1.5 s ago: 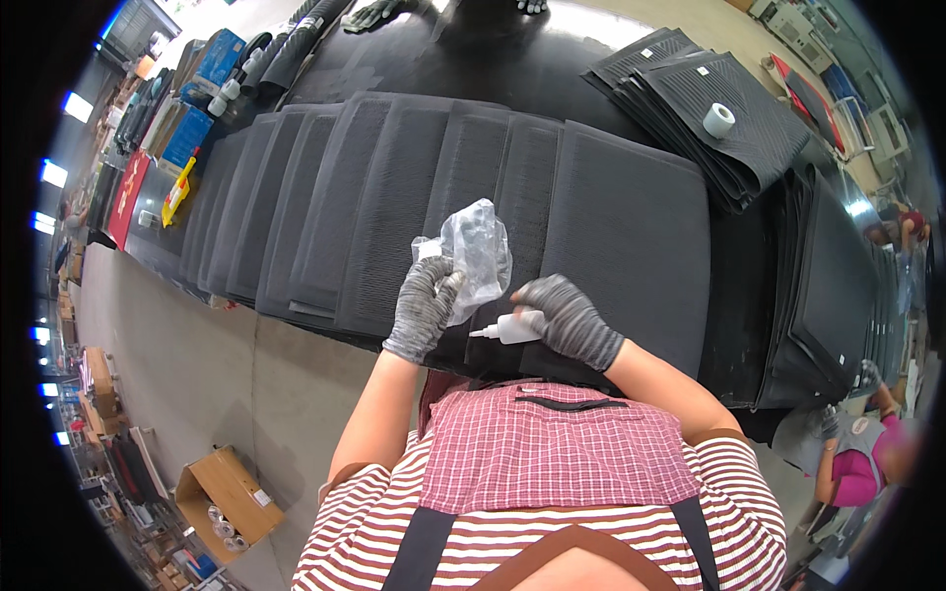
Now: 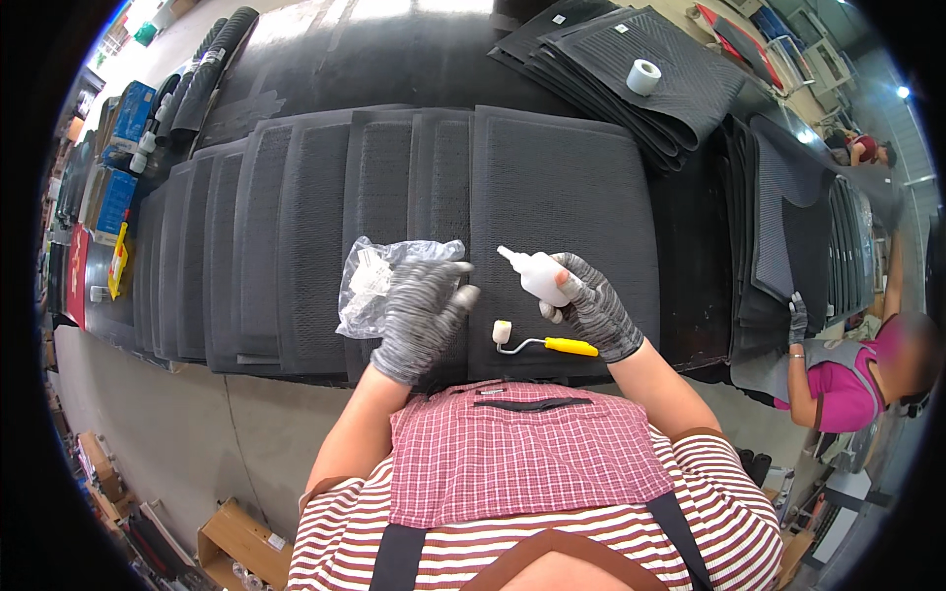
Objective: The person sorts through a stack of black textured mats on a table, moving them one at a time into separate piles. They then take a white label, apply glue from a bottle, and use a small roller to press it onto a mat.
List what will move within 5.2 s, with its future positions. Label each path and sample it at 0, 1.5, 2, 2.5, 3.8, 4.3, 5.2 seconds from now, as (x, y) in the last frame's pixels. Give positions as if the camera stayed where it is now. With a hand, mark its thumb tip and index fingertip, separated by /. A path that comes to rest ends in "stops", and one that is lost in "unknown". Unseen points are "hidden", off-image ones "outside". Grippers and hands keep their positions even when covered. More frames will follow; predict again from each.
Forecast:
white glue bottle: (540, 275) (525, 228) (526, 233) (521, 255) (528, 234) (537, 260) (526, 255)
right hand: (561, 272)/(539, 266) (520, 241)/(533, 218) (522, 244)/(531, 226) (519, 265)/(526, 246) (522, 244)/(534, 226) (530, 270)/(540, 251) (519, 265)/(527, 250)

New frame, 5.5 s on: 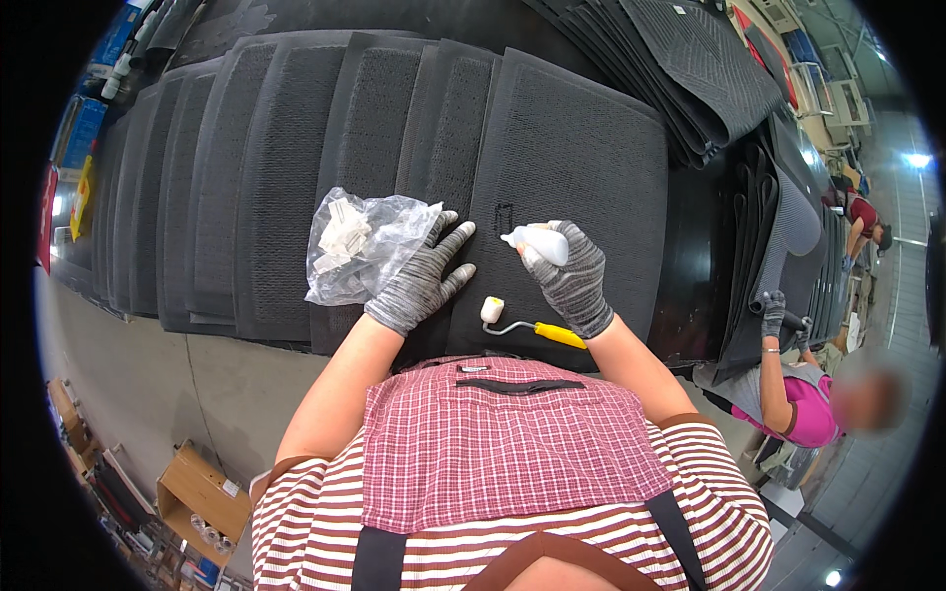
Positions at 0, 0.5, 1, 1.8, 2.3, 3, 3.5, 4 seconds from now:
clear plastic bag of white labels: (364, 245) (364, 245) (374, 231) (405, 228) (405, 235) (383, 241) (336, 237) (336, 237)
white glue bottle: (540, 242) (543, 216) (556, 259) stops
small white label: hidden hidden hidden hidden hidden (410, 235) (480, 232) (497, 230)
left hand: (466, 270)/(467, 227) (467, 269)/(467, 226) (414, 269)/(398, 247) (356, 254)/(349, 229) (361, 256)/(353, 230) (324, 263)/(320, 240) (470, 235)/(464, 230) (496, 225)/(487, 214)
right hand: (524, 243)/(535, 228) (528, 220)/(548, 206) (582, 242)/(590, 234) (403, 232)/(418, 225) (425, 233)/(436, 244) (417, 230)/(418, 233) (536, 227)/(526, 218) (561, 298)/(557, 293)

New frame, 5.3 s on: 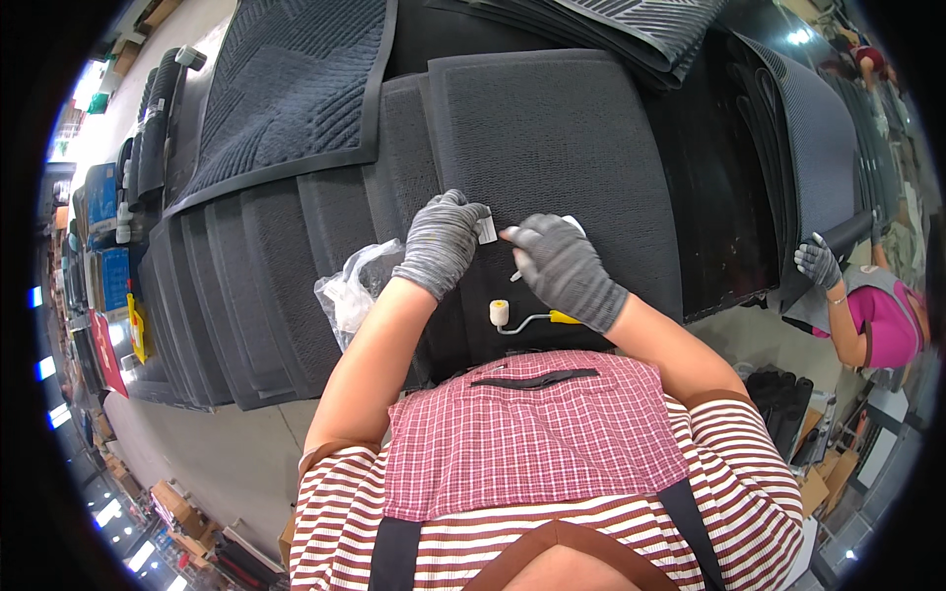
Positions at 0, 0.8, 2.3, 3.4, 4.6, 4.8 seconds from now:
clear plastic bag of white labels: (356, 290) (401, 282) (385, 269) (341, 284) stops
white glue bottle: (569, 226) (569, 226) (569, 226) (466, 210) (446, 244) (449, 244)
small roller with yellow handle: (547, 316) (531, 267) (529, 321) stops
left hand: (467, 218)/(474, 205) (358, 296)/(358, 280) (406, 323)/(350, 285) (393, 320)/(369, 285) (396, 320)/(374, 286) unknown
right hand: (521, 260)/(513, 240) (542, 296)/(541, 259) (558, 295)/(552, 260) (457, 221)/(471, 198) (437, 255)/(443, 232) (439, 253)/(446, 230)

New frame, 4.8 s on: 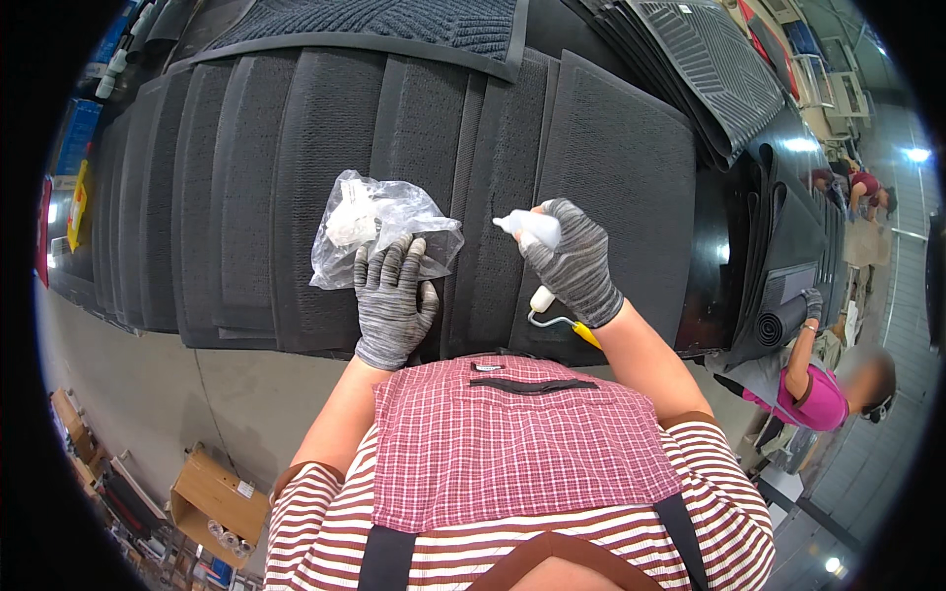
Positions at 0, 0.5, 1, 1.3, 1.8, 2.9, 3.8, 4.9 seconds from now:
white glue bottle: (532, 228) (539, 199) (545, 199) (540, 232) (542, 236) (536, 205) (555, 233) (601, 265)
right hand: (524, 234)/(535, 214) (529, 208)/(540, 187) (536, 209)/(550, 187) (531, 240)/(544, 217) (533, 242)/(545, 222) (527, 213)/(542, 192) (555, 229)/(567, 211) (385, 222)/(396, 205)

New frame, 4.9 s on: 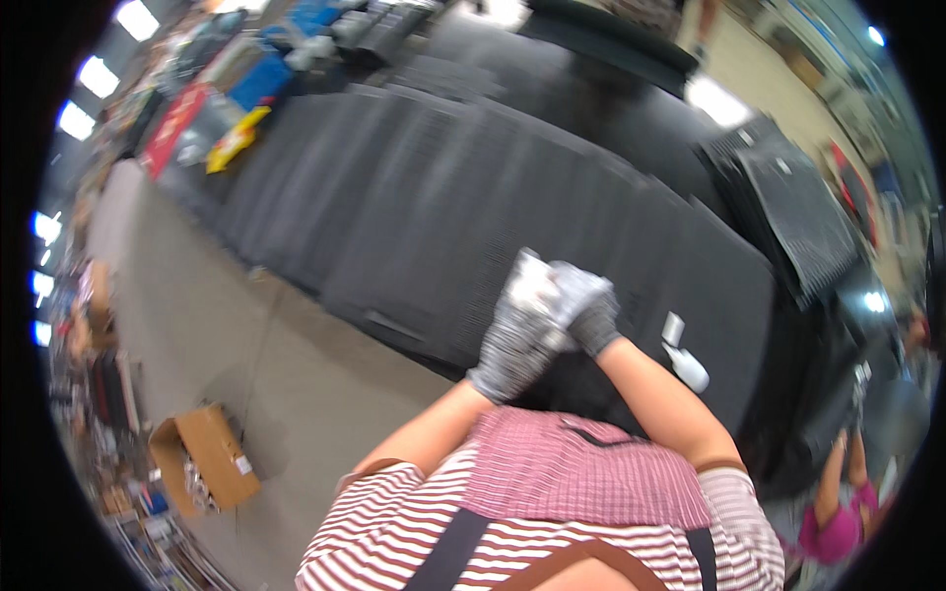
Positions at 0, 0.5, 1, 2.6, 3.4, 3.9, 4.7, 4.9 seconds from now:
clear plastic bag of white labels: (550, 293) (562, 296) (545, 320) (547, 353) stops
small roller with yellow handle: (665, 397) (665, 397) (665, 397) (665, 397) (665, 397) (663, 394) (639, 384) (639, 352)
small white label: hidden hidden (572, 309) (622, 314) (628, 310) (635, 306) stops
left hand: (566, 321)/(571, 296) (542, 288)/(534, 282) (506, 319)/(509, 288) (625, 307)/(620, 298) (622, 297)/(632, 292) (569, 295)/(579, 281) (553, 306)/(559, 291) (551, 302)/(558, 289)
right hand: (543, 290)/(554, 281) (548, 296)/(557, 274) (579, 305)/(575, 310) (626, 349)/(626, 333) (653, 377)/(661, 360) (658, 426)/(671, 407) (630, 409)/(644, 382) (632, 380)/(646, 351)

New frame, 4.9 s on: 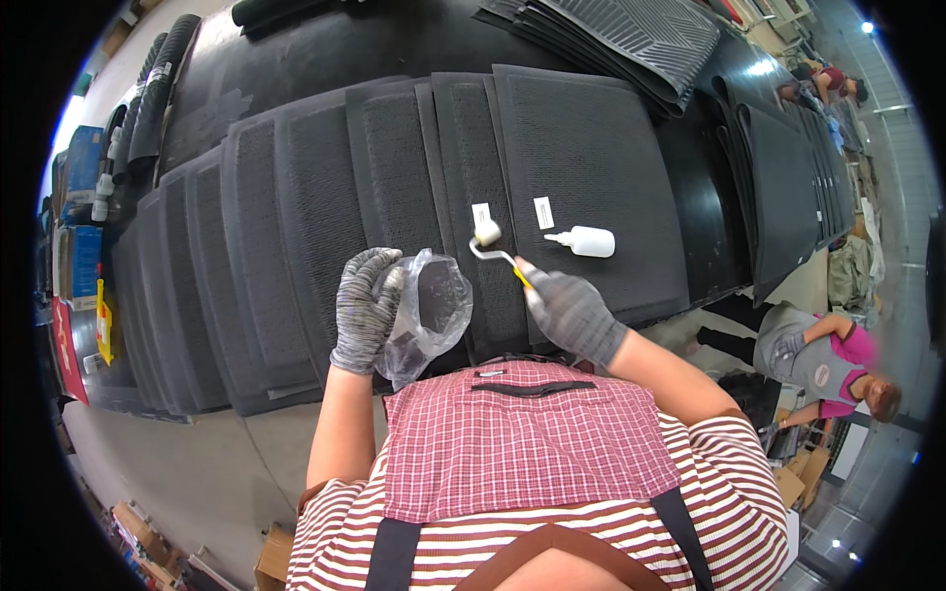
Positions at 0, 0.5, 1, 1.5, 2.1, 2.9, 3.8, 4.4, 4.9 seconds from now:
clear plastic bag of white labels: (424, 313) (421, 313) (414, 314) (416, 307) (385, 318) (373, 318) stops
white glue bottle: (585, 241) (585, 241) (585, 241) (585, 241) (591, 240) (491, 219) (432, 241) (434, 254) (432, 221)
small roller with yellow handle: (513, 264) (533, 279) (538, 277) (558, 278) stops
left hand: (395, 275)/(393, 257) (383, 282)/(381, 266) (364, 297)/(356, 280) (369, 317)/(352, 293) (361, 306)/(353, 269) (379, 298)/(374, 265) (383, 300)/(378, 269) unknown
right hand: (529, 291)/(525, 253) (547, 300)/(540, 265) (559, 304)/(552, 268) (472, 297)/(458, 281) (592, 260)/(606, 231) (500, 216)/(493, 213) (424, 249)/(435, 222) (427, 262)/(434, 238) (425, 230)/(437, 205)

